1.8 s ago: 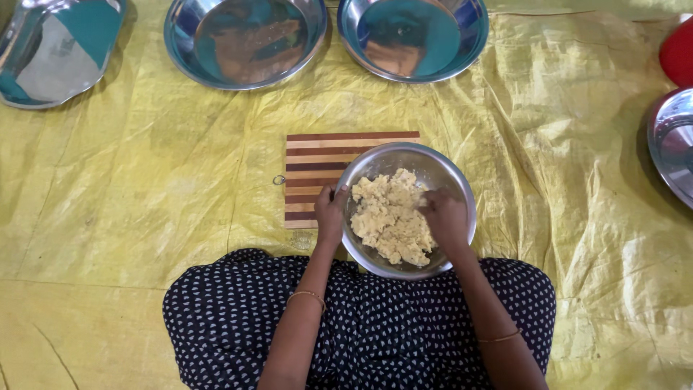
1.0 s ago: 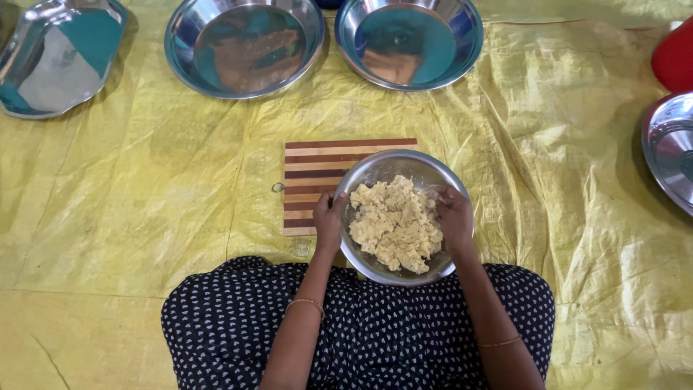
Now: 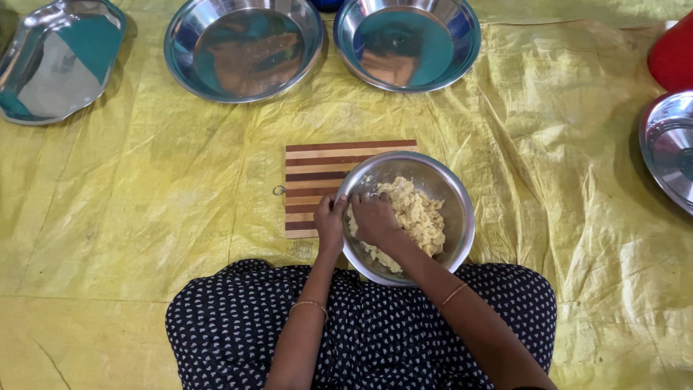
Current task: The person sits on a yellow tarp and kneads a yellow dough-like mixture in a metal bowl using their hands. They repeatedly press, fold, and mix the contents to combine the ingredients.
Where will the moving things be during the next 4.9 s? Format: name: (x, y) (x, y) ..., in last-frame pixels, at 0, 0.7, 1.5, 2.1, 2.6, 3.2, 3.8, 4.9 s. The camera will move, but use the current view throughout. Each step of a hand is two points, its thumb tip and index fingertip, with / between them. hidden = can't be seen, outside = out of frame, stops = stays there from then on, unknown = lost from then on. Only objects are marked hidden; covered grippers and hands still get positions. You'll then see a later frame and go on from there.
right hand: (360, 234)/(358, 194) (416, 216)/(424, 187) (428, 215)/(416, 197) (419, 226)/(407, 203) (413, 219)/(410, 202) (429, 218)/(426, 207) (403, 228)/(396, 215) (425, 207)/(429, 204)

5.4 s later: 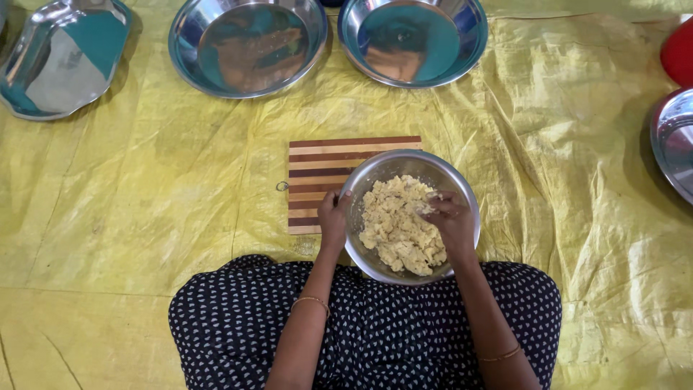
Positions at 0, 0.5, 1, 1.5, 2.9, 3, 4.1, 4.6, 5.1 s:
right hand: (423, 215)/(428, 202) (430, 211)/(434, 202) (401, 220)/(409, 214) (368, 234)/(378, 186) (404, 236)/(422, 179) (401, 229)/(422, 174) (431, 214)/(421, 196) (388, 227)/(377, 216) (431, 217)/(444, 206)

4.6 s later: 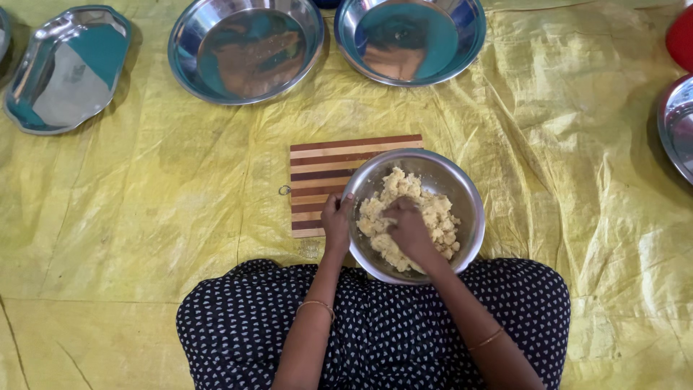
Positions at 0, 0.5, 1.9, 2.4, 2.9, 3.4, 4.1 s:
right hand: (393, 229)/(381, 218) (437, 217)/(449, 205) (420, 241)/(445, 197) (428, 226)/(448, 195) (434, 211)/(453, 183) (435, 213)/(442, 193) (439, 215)/(432, 204)

